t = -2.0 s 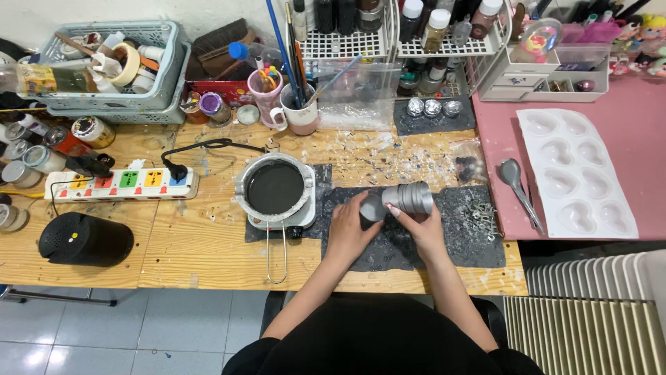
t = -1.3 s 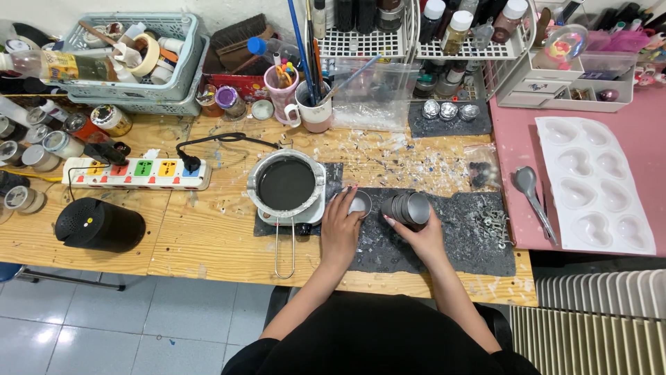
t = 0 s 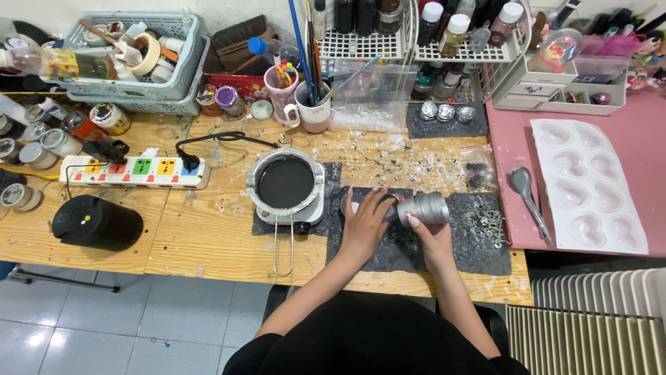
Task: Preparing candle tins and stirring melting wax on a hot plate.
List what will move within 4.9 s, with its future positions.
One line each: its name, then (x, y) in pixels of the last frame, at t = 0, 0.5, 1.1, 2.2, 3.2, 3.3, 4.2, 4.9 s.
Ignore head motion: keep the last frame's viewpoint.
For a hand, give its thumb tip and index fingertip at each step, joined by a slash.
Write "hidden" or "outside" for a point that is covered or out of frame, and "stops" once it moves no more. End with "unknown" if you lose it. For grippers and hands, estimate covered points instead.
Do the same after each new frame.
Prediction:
small metal candle tin: (427, 208) (415, 208) (428, 209) (439, 205) (474, 209) (473, 206) (473, 206) (487, 208)
left hand: (386, 225)/(392, 202) (366, 218)/(379, 192) (409, 234)/(405, 190) (404, 217)/(398, 183) (439, 225)/(437, 189) (438, 222)/(434, 187) (440, 222)/(427, 182) (456, 225)/(456, 186)
right hand: (411, 219)/(414, 207) (398, 221)/(403, 208) (409, 225)/(418, 208) (427, 211)/(430, 203) (461, 216)/(468, 206) (459, 211)/(465, 201) (461, 213)/(468, 202) (481, 212)/(486, 201)

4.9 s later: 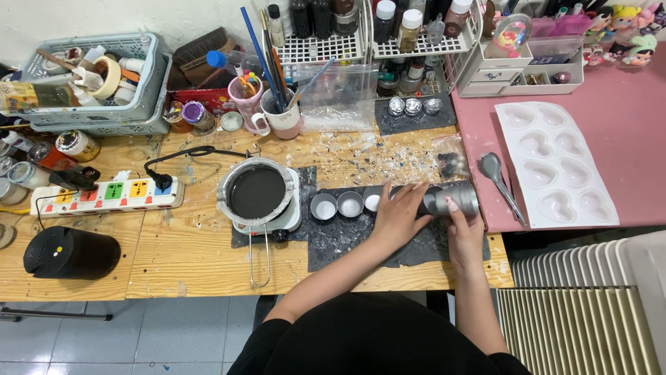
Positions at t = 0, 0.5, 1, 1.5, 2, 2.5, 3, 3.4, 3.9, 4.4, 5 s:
small metal candle tin: hidden hidden (403, 227) (353, 236) (326, 237) stops
small metal candle tin: (458, 200) (459, 197) (431, 218) (386, 228) (369, 233) (373, 235) (377, 235) (380, 234) (398, 233) (412, 233) (415, 231)
left hand: (430, 220)/(425, 182) (428, 215)/(422, 182) (417, 249)/(410, 202) (359, 255)/(347, 222) (332, 254)/(311, 229) (363, 263)/(351, 230) (358, 260)/(348, 231) (356, 259)/(344, 226) (369, 259)/(362, 229) (390, 253)/(382, 219) (390, 252)/(386, 215)
right hand: (452, 204)/(456, 194) (456, 200)/(455, 191) (416, 231)/(424, 215) (372, 242)/(382, 220) (355, 249)/(371, 216) (363, 252)/(374, 221) (367, 250)/(380, 220) (370, 246)/(381, 221) (388, 246)/(401, 221) (402, 244)/(415, 222) (410, 237)/(420, 220)

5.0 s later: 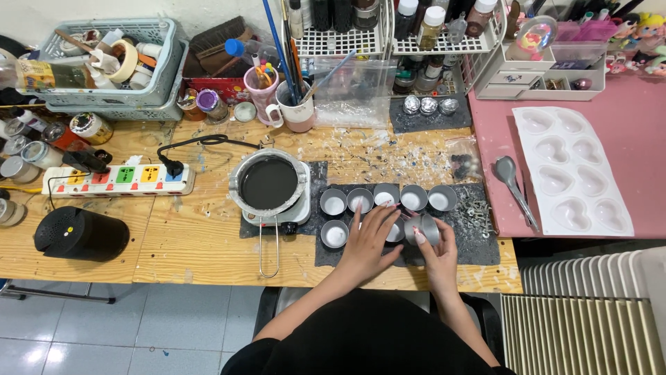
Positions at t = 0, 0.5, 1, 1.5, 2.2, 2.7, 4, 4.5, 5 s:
small metal candle tin: (425, 230) (431, 231) (439, 230) (459, 225) (449, 227) hidden (448, 218) stops
left hand: (399, 249)/(397, 212) (417, 250)/(418, 215) (418, 247)/(410, 213) (418, 245)/(420, 238) (419, 246)/(417, 231) (373, 232)/(354, 202) (392, 226)/(379, 191) (484, 209)/(477, 200) (537, 186)/(523, 193)
right hand: (419, 236)/(430, 220) (417, 243)/(440, 217) (428, 236)/(445, 218) (449, 238)/(470, 211) (440, 243)/(458, 215) (420, 229)/(428, 197) (402, 222)/(402, 194) (546, 226)/(555, 225) (563, 209)/(557, 218)

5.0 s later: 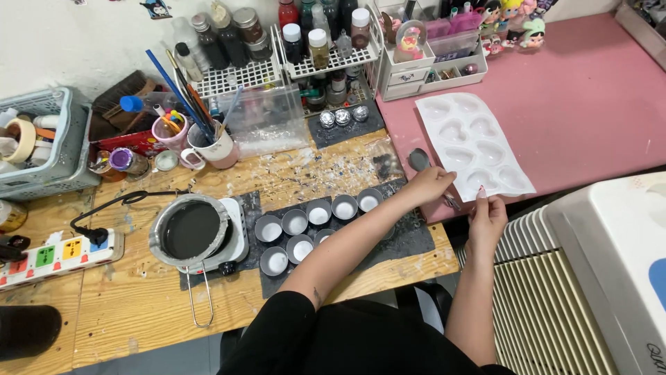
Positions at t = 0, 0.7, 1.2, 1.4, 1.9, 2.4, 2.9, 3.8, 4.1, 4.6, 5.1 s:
white silicone heart mold: (473, 146) (442, 156) (311, 153) (313, 161) (307, 161) (309, 159) (309, 162) (309, 162) (309, 162) (313, 164) (316, 162)
left hand: (456, 175)/(448, 183) (384, 138)/(393, 132) (303, 168)/(301, 164) (309, 180)/(311, 177) (304, 194)/(306, 183) (302, 180)/(294, 174) (310, 205)/(299, 190) (324, 239)/(309, 206) (313, 203)/(292, 179) (313, 204)/(289, 185) (322, 192)/(300, 176)
right hand: (481, 192)/(478, 200) (452, 218)/(455, 215) (376, 159)/(377, 160) (369, 161)/(372, 159) (365, 159)/(375, 157) (364, 168)/(372, 151) (359, 190)/(358, 168) (342, 231)/(341, 198) (356, 190)/(360, 166) (353, 189)/(361, 170) (332, 187)/(333, 162)

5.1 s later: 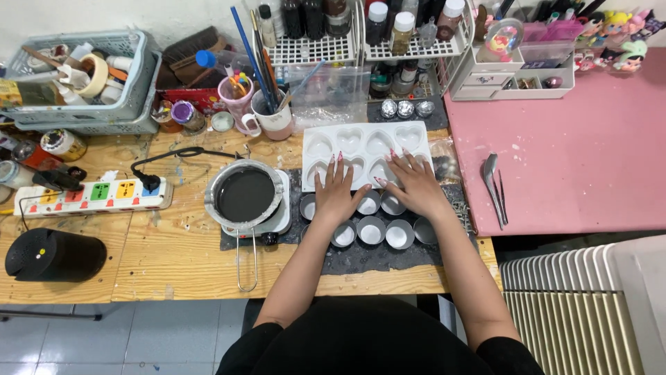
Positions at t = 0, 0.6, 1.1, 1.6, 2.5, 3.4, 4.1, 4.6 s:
gray metal spoon: (491, 183) (491, 183) (494, 182) (475, 180) (328, 210) (227, 195) (240, 185) (249, 192)
left hand: (370, 188)/(349, 166) (367, 193)/(351, 170) (406, 219)/(404, 192) (448, 230)/(452, 213) (328, 252)/(335, 217) (244, 251)/(259, 258) stops
right hand: (383, 185)/(388, 159) (441, 189)/(446, 178) (494, 202)/(499, 198) (482, 206)/(486, 205) (366, 224)/(358, 225) (233, 200)/(229, 193) (250, 182)/(246, 181) (257, 188)/(255, 188)

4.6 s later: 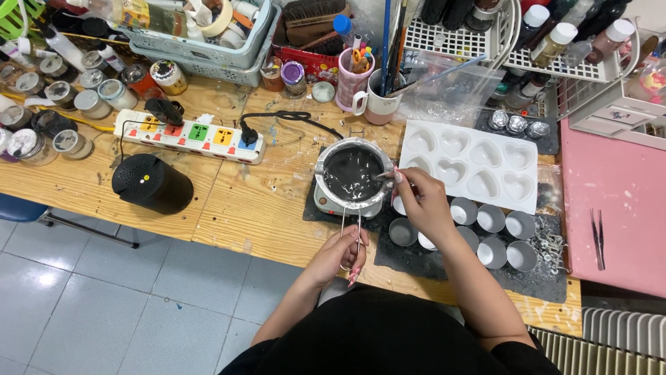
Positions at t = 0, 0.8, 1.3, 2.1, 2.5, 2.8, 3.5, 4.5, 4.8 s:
gray metal spoon: (382, 177) (379, 170) (363, 184) (376, 186) (361, 183) (376, 169) (380, 183) (375, 169) (367, 165)
left hand: (354, 230)/(364, 243) (354, 230)/(363, 245) (354, 231)/(360, 244) (355, 232)/(360, 244) (352, 232)/(358, 242) (351, 233)/(356, 240) (360, 223)/(360, 238) (346, 218)/(366, 234) (372, 222)/(380, 235)
right hand: (396, 175)/(389, 175) (425, 167)/(412, 169) (377, 192)/(373, 183) (391, 190)/(388, 184) (379, 195)/(373, 185) (386, 181)/(386, 176) (400, 186)/(396, 183) (384, 177)/(386, 174) (372, 171)/(375, 166)

